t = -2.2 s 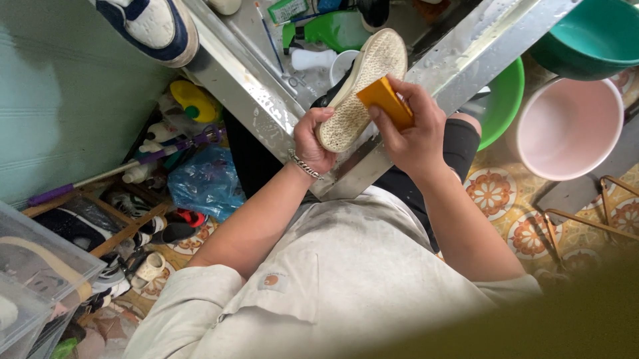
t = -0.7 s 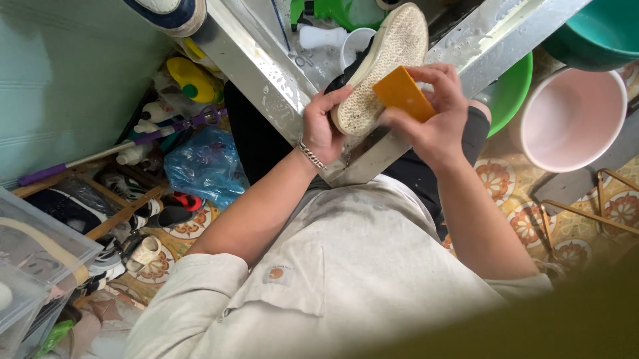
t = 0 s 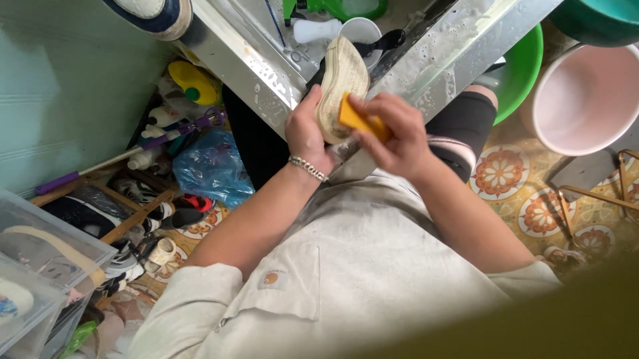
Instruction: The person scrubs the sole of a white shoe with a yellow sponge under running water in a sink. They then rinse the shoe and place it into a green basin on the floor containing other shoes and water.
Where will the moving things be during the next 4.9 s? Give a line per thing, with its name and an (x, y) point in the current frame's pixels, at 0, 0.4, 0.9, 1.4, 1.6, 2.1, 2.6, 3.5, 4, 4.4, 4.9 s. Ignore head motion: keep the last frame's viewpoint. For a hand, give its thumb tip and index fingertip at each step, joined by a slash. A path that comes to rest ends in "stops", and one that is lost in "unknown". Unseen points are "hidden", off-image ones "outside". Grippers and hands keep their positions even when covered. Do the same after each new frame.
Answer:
yellow scrub brush: (361, 119) (363, 112) (361, 113) (359, 130) (351, 136) (370, 114) (343, 125) (337, 153) (370, 136) (359, 144) (379, 120)
left hand: (329, 80)/(335, 86) (318, 91)/(322, 94) (313, 95)/(319, 97) (319, 91)/(318, 95) (319, 89)/(318, 90) (313, 94)/(319, 95) (316, 89)/(321, 93) (312, 95)/(318, 96) (320, 93)/(319, 97) (323, 90)/(312, 102) (318, 90)/(306, 104)
right hand: (349, 134)/(350, 112) (353, 125)/(354, 102) (348, 124)/(349, 109) (348, 136)/(347, 107) (341, 140)/(336, 114) (359, 120)/(363, 96) (361, 132)/(345, 115) (340, 141)/(351, 152) (358, 140)/(355, 113) (349, 144)/(339, 131) (367, 126)/(370, 97)

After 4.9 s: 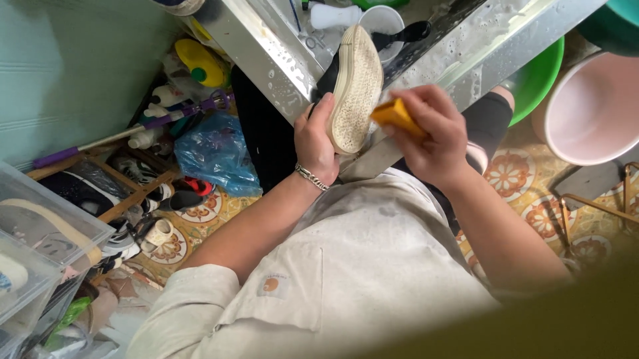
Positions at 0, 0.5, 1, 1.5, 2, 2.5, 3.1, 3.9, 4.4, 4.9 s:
yellow scrub brush: (398, 118) (377, 145) (408, 119) (383, 144) (406, 121) (376, 143) (352, 128) (378, 144) (367, 145) (374, 145)
left hand: (336, 81)/(319, 95) (345, 87)/(334, 95) (338, 86)/(321, 95) (345, 87)/(333, 96) (338, 86)/(324, 98) (341, 82)/(327, 94) (335, 89)/(340, 90) (339, 88)/(326, 97) (339, 87)/(330, 96) (337, 84)/(325, 94)
right hand: (385, 122)/(391, 92) (362, 148)/(360, 127) (394, 126)/(402, 96) (372, 149)/(375, 121) (397, 120)/(398, 96) (365, 146)/(364, 121) (356, 132)/(356, 112) (366, 145)/(371, 116) (361, 145)/(362, 123) (365, 144)/(366, 120)

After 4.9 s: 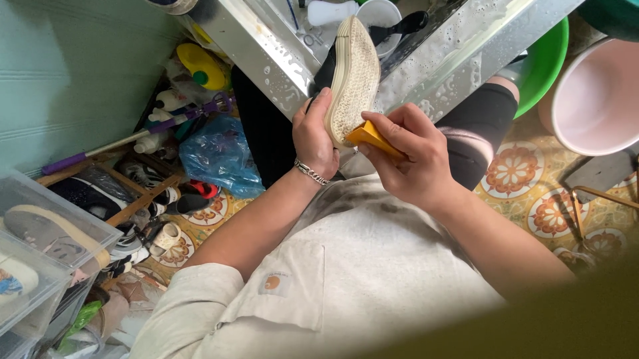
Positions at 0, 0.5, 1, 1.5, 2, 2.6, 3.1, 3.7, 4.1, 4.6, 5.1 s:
black shoe with cream sole: (351, 78) (351, 77) (349, 80) (348, 75) (349, 46) outside outside outside outside (335, 2) (376, 54)
yellow scrub brush: (372, 139) (350, 134) (382, 129) (346, 125) (455, 57) outside outside (370, 34) (380, 39) (395, 46) (414, 55)
left hand: (334, 79)/(323, 91) (330, 82)/(331, 88) (337, 79)/(326, 91) (332, 79)/(335, 87) (331, 46)/(339, 54) outside outside outside outside (289, 46)/(303, 26) (357, 52)/(365, 48)
right hand: (363, 138)/(363, 114) (362, 133)/(349, 122) (370, 128)/(374, 99) (357, 127)/(346, 112) (447, 49)/(472, 16) outside outside (382, 42)/(387, 33) (366, 40)/(369, 39) (398, 26)/(398, 24) (426, 32)/(429, 54)

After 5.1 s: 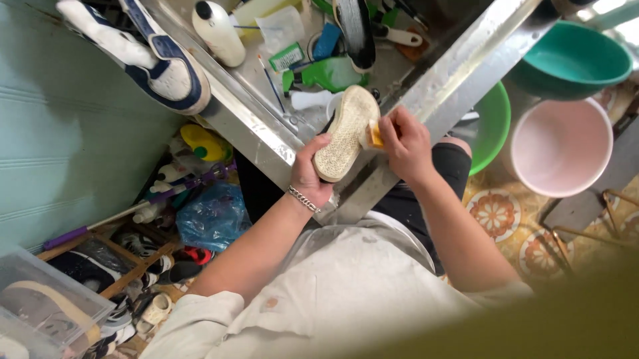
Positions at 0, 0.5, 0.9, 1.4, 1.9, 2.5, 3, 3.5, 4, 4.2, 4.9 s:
black shoe with cream sole: (345, 134) (347, 141) (354, 137) (354, 138) (352, 145) (354, 145) (357, 136) (356, 139) (355, 147) (355, 130) (345, 60)
yellow scrub brush: (374, 134) (350, 175) (348, 177) (341, 185) (367, 143) (370, 146) (340, 213) (350, 179) (368, 147) (342, 187) (367, 111)
left hand: (330, 134)/(337, 129) (326, 160)/(339, 150) (330, 160)/(338, 154) (334, 145)/(346, 146) (337, 147)/(344, 149) (338, 149)/(344, 150) (331, 141)/(347, 145) (339, 143)/(349, 151) (341, 147)/(344, 153) (338, 143)/(339, 152) (326, 49)/(318, 74)
right hand: (380, 118)/(386, 132) (348, 154)/(359, 164) (351, 149)/(355, 161) (350, 154)/(358, 173) (375, 116)/(380, 133) (377, 118)/(382, 135) (339, 183)/(351, 197) (369, 153)/(370, 173) (375, 118)/(381, 139) (352, 159)/(357, 176) (359, 5)/(369, 28)

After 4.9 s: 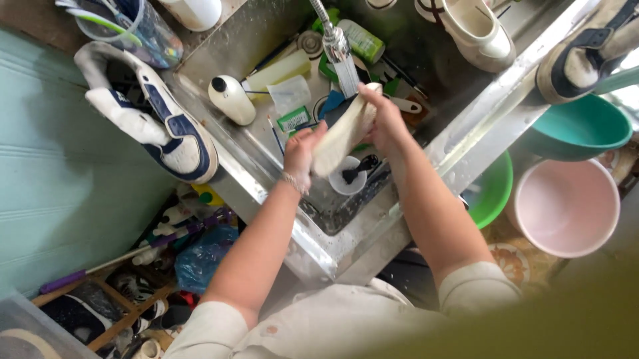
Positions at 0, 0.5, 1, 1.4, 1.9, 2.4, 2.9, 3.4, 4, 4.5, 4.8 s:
black shoe with cream sole: (345, 130) (365, 80) (395, 70) (372, 73) (332, 105) (343, 107) (344, 104) (345, 84) (354, 70) (366, 65) (361, 72)
yellow scrub brush: (366, 180) (381, 136) stops
left hand: (328, 122)/(319, 144) (316, 72)/(328, 86) (345, 81)/(352, 84) (330, 69)/(345, 75) (311, 114)/(322, 117) (325, 123)/(331, 124) (326, 108)/(324, 115) (357, 121)/(349, 111) (328, 104)/(326, 82) (334, 78)/(329, 66) (325, 94)/(336, 58)
right hand: (360, 83)/(370, 98) (398, 51)/(413, 60) (437, 35)/(454, 32) (399, 46)/(420, 41) (357, 53)/(349, 72) (367, 63)/(361, 65) (365, 59)/(365, 63) (372, 36)/(346, 56) (393, 29)/(359, 33) (405, 41)/(375, 46) (405, 53)/(377, 61)

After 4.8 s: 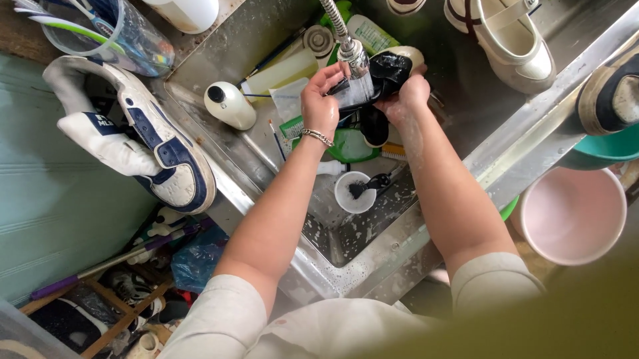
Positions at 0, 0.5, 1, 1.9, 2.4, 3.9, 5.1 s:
black shoe with cream sole: (373, 82) (381, 78) (395, 94) (377, 98) (375, 96) (374, 102) (386, 112)
left hand: (332, 106)/(346, 68) (332, 111)/(334, 78) (370, 111)/(367, 98) (353, 69)/(342, 72) (345, 60)/(348, 73) (355, 66)/(371, 32) (371, 90)/(349, 74)
right hand: (425, 64)/(391, 68) (425, 55)/(400, 66) (416, 115)/(426, 98) (386, 114)/(386, 97) (393, 84)/(381, 94) (391, 86)/(374, 92) (416, 103)/(393, 119)

